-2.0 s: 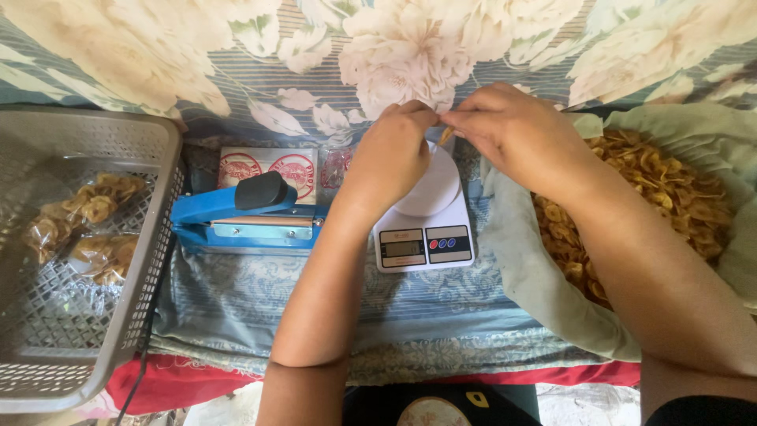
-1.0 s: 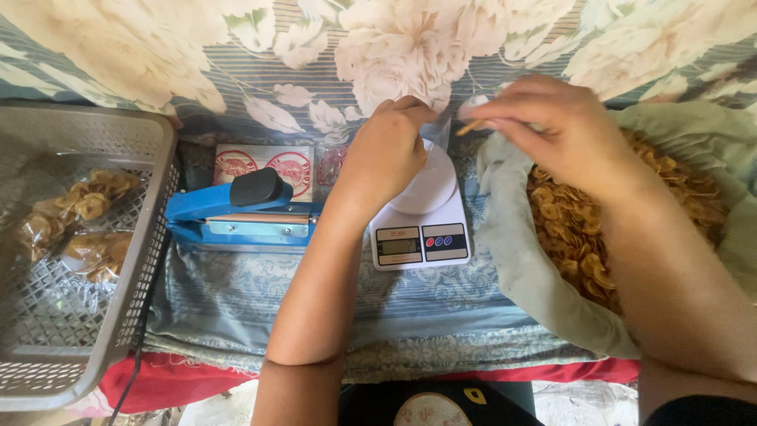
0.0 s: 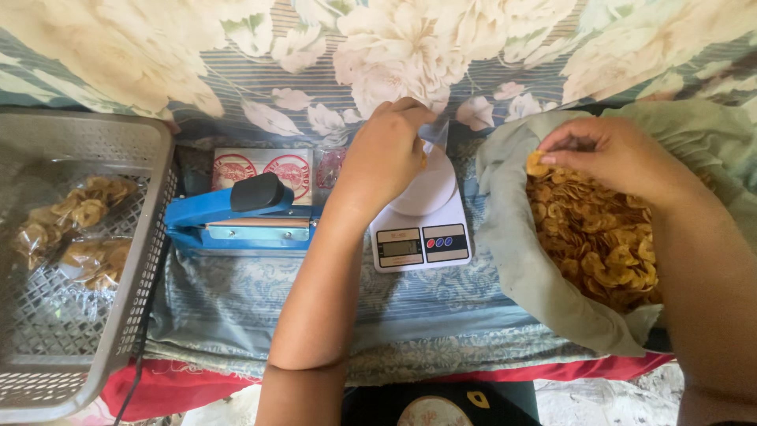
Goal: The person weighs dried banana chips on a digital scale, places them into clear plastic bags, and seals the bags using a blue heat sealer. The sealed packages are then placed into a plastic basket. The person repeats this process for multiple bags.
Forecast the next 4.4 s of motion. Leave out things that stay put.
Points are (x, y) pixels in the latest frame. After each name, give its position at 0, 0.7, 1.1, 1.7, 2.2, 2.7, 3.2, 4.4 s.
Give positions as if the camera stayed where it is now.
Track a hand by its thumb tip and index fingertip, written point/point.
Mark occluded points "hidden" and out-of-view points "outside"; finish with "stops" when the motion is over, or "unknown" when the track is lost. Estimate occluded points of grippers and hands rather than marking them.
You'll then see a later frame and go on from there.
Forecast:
left hand: (411, 145)/(430, 119) (410, 146)/(427, 121) (410, 142)/(427, 118) (404, 136)/(421, 125) (401, 136)/(423, 114) (408, 143)/(425, 118) (417, 154)/(428, 120) (398, 133)/(421, 116)
right hand: (549, 159)/(541, 152) (578, 165)/(570, 158) (574, 171)/(570, 166) (448, 140)/(430, 127) (593, 170)/(591, 155) (584, 153)/(591, 147) (470, 146)/(444, 133) (583, 181)/(577, 173)

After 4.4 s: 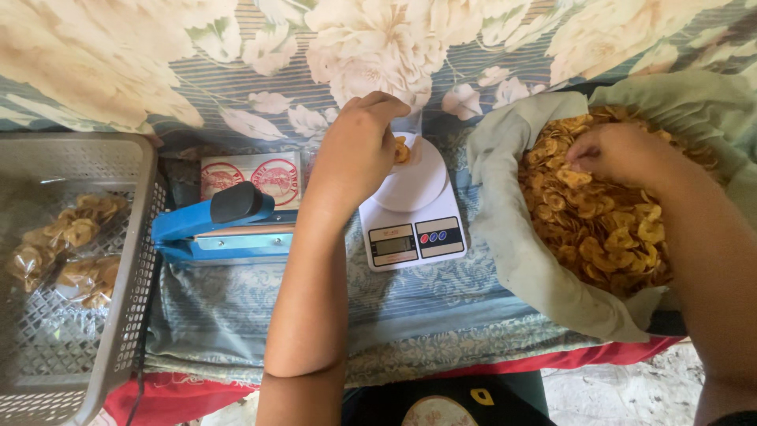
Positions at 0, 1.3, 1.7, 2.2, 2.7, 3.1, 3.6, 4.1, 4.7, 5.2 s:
clear plastic bag of banana chips: (406, 142) (415, 149) (408, 143) (414, 141) (416, 144) (416, 143) (411, 148) (389, 132) (379, 131) (395, 147)
left hand: (382, 132)/(404, 113) (407, 146)/(415, 117) (386, 133)/(407, 109) (395, 142)/(413, 113) (399, 144)/(417, 115) (397, 146)/(418, 117) (400, 147)/(413, 119) (376, 130)/(385, 97) (356, 119)/(379, 98) (376, 129)/(403, 119)
right hand: (579, 168)/(572, 159) (439, 145)/(420, 134) (550, 133)/(544, 129) (564, 164)/(563, 157) (556, 165)/(554, 156) (559, 145)/(557, 140) (434, 141)/(417, 130) (396, 217)/(388, 208) (394, 231)/(366, 227) (453, 121)/(432, 114)

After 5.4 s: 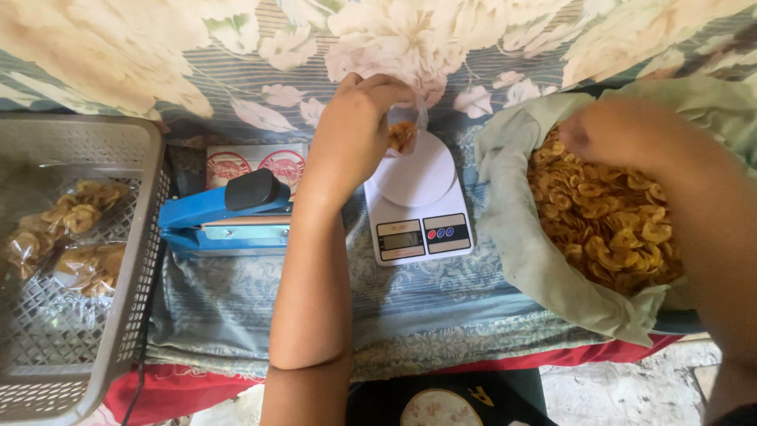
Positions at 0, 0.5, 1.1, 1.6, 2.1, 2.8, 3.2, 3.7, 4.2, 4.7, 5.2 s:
clear plastic bag of banana chips: (405, 129) (414, 129) (420, 134) (420, 135) (425, 139) (431, 130) (430, 104) (438, 92) (450, 113) (449, 101) (430, 134)
left hand: (387, 123)/(410, 100) (397, 124)/(420, 105) (409, 132)/(427, 103) (413, 137)/(426, 107) (414, 124)/(438, 106) (433, 131)/(420, 99) (402, 82)/(368, 21) (432, 116)/(437, 83) (435, 113)/(440, 92) (427, 93)/(439, 83) (414, 123)/(416, 115)
right hand: (573, 151)/(565, 140) (593, 174)/(584, 162) (577, 192)/(569, 182) (495, 124)/(481, 108) (457, 135)/(457, 123) (464, 123)/(473, 118) (453, 86)/(467, 76) (487, 90)/(468, 49) (479, 95)/(469, 85) (481, 67)/(476, 52) (451, 104)/(446, 97)

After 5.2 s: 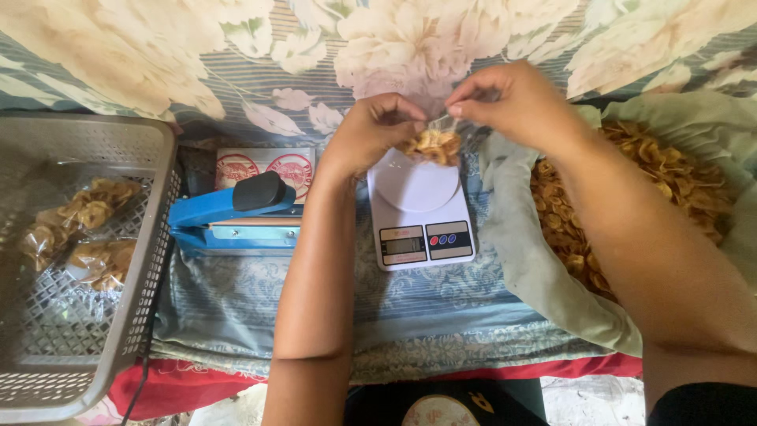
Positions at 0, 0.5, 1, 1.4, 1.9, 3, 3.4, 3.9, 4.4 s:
clear plastic bag of banana chips: (434, 140) (419, 157) (429, 159) (408, 153) (438, 164) (429, 150) (437, 138) stops
banana chip: hidden hidden hidden hidden hidden hidden hidden (559, 149) (438, 130)
left hand: (419, 129)/(421, 121) (390, 148)/(403, 131) (425, 168)/(419, 143) (438, 190)/(447, 165) (430, 133)/(435, 126) (411, 117)/(430, 113) (414, 120)/(432, 109) (416, 120)/(435, 110) (413, 127)/(433, 116)
right hand: (454, 111)/(450, 105) (440, 184)/(441, 172) (482, 216)/(469, 168) (580, 152)/(580, 132) (595, 164)/(598, 155) (567, 154)/(554, 152) (562, 163)/(559, 155) (565, 148)/(561, 140) (468, 138)/(444, 120)

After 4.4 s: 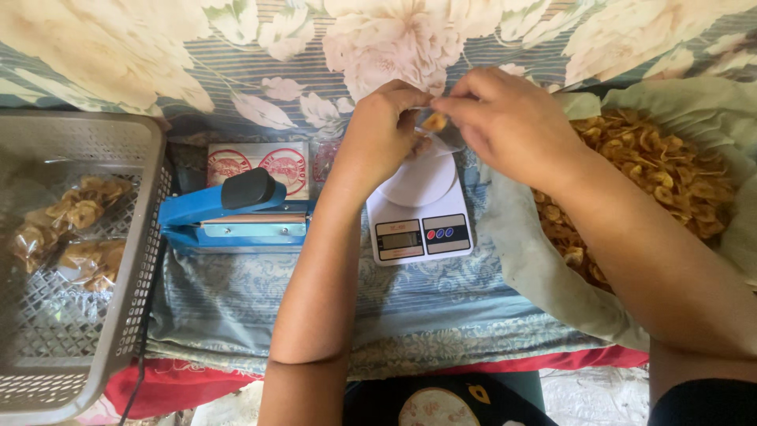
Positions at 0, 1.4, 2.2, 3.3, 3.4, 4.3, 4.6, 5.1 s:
clear plastic bag of banana chips: (433, 135) (419, 159) (419, 159) (419, 159) (427, 163) (426, 166) stops
left hand: (409, 119)/(429, 108) (398, 140)/(403, 136) (395, 146)/(402, 133) (406, 155)/(408, 143) (416, 167)/(422, 155) (417, 189)/(434, 179) (415, 166)/(432, 163) (396, 156)/(399, 142)
right hand: (465, 130)/(440, 112) (493, 203)/(479, 193) (576, 191)/(583, 178) (488, 216)/(475, 204) (483, 224)/(458, 208) (464, 183)/(457, 174) (454, 148)/(448, 148) (460, 161)/(470, 134)

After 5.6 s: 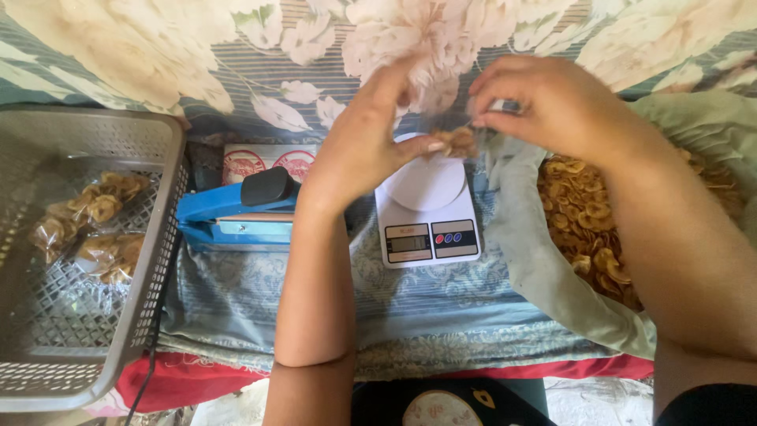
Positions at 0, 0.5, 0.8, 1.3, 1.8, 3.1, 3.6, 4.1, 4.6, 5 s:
clear plastic bag of banana chips: (452, 133) (465, 89) (462, 97) (468, 108) (467, 97) (439, 92) (435, 97) (443, 96) (461, 84) (458, 93)
left hand: (435, 150)/(421, 58) (461, 110)/(460, 74) (461, 115)/(462, 80) (466, 116)/(469, 84) (449, 85)/(463, 77) (410, 64)/(419, 59) (408, 66)/(416, 66) (401, 64)/(417, 65) (422, 84)/(422, 75) (416, 81)/(417, 61)
right hand: (484, 125)/(478, 115) (514, 57)/outside (496, 69)/(492, 8) (489, 107)/(507, 94) (498, 66)/(514, 54) (471, 66)/(462, 56) (462, 80)/(454, 65) (474, 70)/(465, 62) (506, 40)/(500, 30) (488, 59)/(479, 56)

